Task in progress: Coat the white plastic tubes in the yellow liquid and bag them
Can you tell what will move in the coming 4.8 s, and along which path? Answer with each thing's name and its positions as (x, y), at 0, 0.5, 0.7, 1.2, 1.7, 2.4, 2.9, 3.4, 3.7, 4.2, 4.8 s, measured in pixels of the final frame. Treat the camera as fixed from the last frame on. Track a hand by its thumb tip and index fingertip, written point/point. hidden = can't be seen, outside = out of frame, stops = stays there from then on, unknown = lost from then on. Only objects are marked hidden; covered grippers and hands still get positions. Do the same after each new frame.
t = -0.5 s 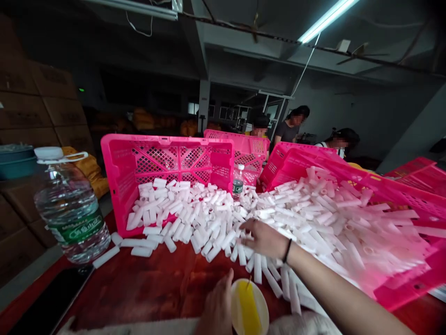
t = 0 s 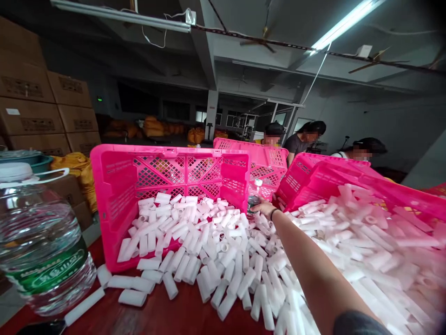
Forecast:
small clear bottle with green label: (280, 199) (310, 190) (410, 255) outside outside outside outside outside outside outside outside

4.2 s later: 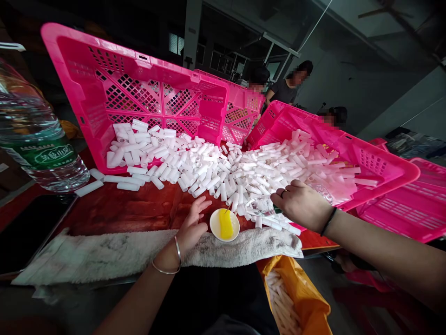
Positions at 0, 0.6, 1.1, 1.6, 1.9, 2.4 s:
small clear bottle with green label: (279, 204) (274, 202) (264, 200) (264, 199) (265, 199) (267, 205)
left hand: (205, 227)/(206, 198) (200, 222)/(198, 196) (195, 218)/(193, 195) stops
right hand: (283, 200)/(282, 204) (272, 198)/(264, 193) (264, 199)/(264, 203) (266, 196)/(266, 201) (267, 197)/(267, 202) (273, 204)/(269, 201)

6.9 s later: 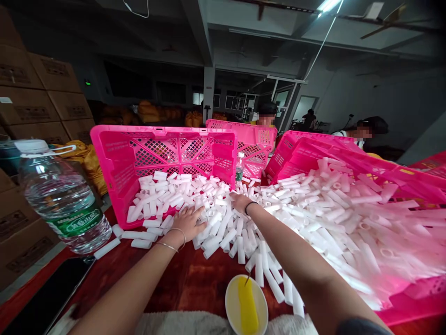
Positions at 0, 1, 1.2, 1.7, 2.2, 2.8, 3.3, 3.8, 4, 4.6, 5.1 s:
long white plastic tube: hidden (307, 271) (310, 331) (257, 287) (258, 293) (257, 295) (259, 297) (262, 298) (264, 297) (281, 303) outside
short white plastic tube cap: hidden (204, 298) (203, 306) (232, 293) (232, 299) (232, 300) (231, 300) (233, 299) (232, 298) (229, 298) (258, 330)
left hand: (207, 224)/(204, 208) (204, 311)/(209, 305) (209, 321)/(214, 304) outside/(242, 289) outside/(241, 292) outside/(241, 294) outside/(241, 293) outside/(242, 290) outside/(241, 290) (243, 315)/(242, 300) outside/(276, 331)
right hand: (230, 203)/(231, 198) (302, 281)/(300, 272) outside/(316, 328) (272, 302)/(259, 278) (270, 301)/(260, 286) (270, 306)/(261, 296) (270, 307)/(265, 288) (272, 306)/(265, 293) (276, 311)/(269, 302) (293, 318)/(287, 304) outside

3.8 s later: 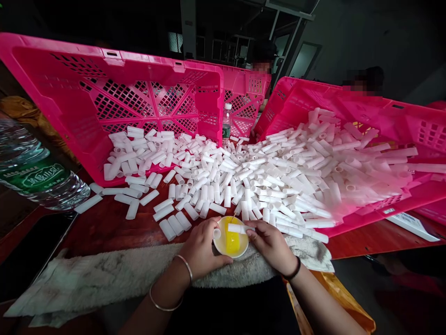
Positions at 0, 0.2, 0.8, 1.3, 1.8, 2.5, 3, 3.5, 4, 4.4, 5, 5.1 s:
long white plastic tube: (240, 229) (242, 228) (256, 229) (270, 253) (291, 292) (360, 327) hidden hidden hidden hidden hidden hidden
short white plastic tube cap: (217, 234) (216, 233) (212, 232) (236, 248) (255, 277) (340, 320) hidden hidden hidden hidden hidden hidden
long white plastic tube: hidden hidden hidden hidden hidden hidden (318, 231) (236, 228) stops
short white plastic tube cap: hidden hidden hidden hidden hidden hidden (170, 233) (207, 238) (218, 234) stops
left hand: (229, 262)/(223, 225) (230, 263)/(223, 225) (222, 240)/(222, 230) (245, 259)/(249, 245) (279, 312)/(277, 299) (170, 249)/(174, 237) (163, 235)/(175, 231) (219, 255)/(214, 230) (230, 263)/(223, 220) stops
right hand: (248, 232)/(243, 224) (251, 235)/(245, 230) (264, 236)/(260, 228) (285, 260)/(276, 251) (311, 310)/(299, 303) (374, 281)/(361, 274) (315, 240)/(315, 233) (246, 231)/(237, 225) (248, 234)/(239, 228) (246, 234)/(242, 232) (247, 232)/(242, 224) (247, 233)/(243, 231)

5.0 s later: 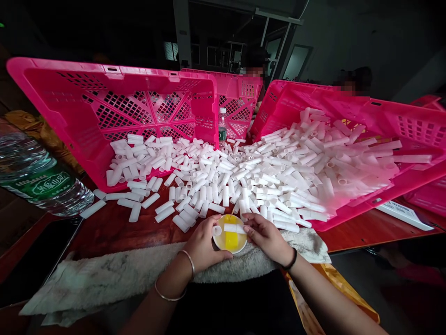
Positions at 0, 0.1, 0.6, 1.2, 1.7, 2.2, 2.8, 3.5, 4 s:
long white plastic tube: (236, 228) (236, 227) (238, 227) (264, 249) (338, 276) hidden hidden hidden hidden
short white plastic tube cap: (217, 231) (216, 230) (216, 229) (246, 252) (327, 277) hidden hidden hidden hidden
long white plastic tube: hidden hidden hidden hidden hidden (285, 225) (250, 229) (238, 230) (237, 231)
short white plastic tube cap: hidden hidden hidden hidden hidden (169, 210) (186, 247) (217, 228) (216, 229)
left hand: (229, 256)/(222, 219) (229, 257)/(222, 219) (227, 253)/(222, 221) (249, 258)/(249, 250) (196, 246)/(195, 224) (168, 216)/(170, 211) (176, 257)/(190, 242) (231, 257)/(223, 219) (231, 255)/(221, 219)
right hand: (245, 228)/(240, 221) (245, 229)/(241, 228) (248, 234)/(242, 232) (268, 241)/(264, 250) (326, 272)/(322, 276) (294, 230)/(292, 227) (265, 236)/(255, 225) (246, 235)/(242, 234) (245, 239)/(238, 230)

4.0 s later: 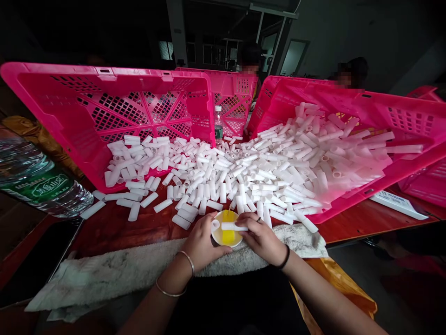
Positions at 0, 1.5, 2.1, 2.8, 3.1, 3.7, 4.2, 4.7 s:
long white plastic tube: (234, 226) (260, 236) (263, 267) (342, 289) hidden hidden hidden hidden
short white plastic tube cap: (215, 225) (227, 242) (239, 271) (333, 301) hidden hidden hidden hidden
long white plastic tube: hidden hidden hidden hidden (306, 216) (234, 229) (237, 232) (237, 232)
short white plastic tube cap: hidden (183, 223) (183, 223) (183, 223) (180, 225) (194, 240) (214, 225) (214, 225)
left hand: (228, 249)/(218, 215) (229, 252)/(232, 237) (260, 281)/(260, 295) (191, 234)/(194, 222) (177, 228)/(185, 221) (191, 244)/(202, 235) (230, 253)/(221, 217) (229, 253)/(221, 218)
right hand: (241, 233)/(235, 225) (272, 237)/(264, 227) (270, 256)/(274, 272) (320, 239)/(323, 243) (302, 222)/(304, 215) (244, 235)/(234, 228) (245, 237)/(238, 228) (244, 237)/(238, 225)

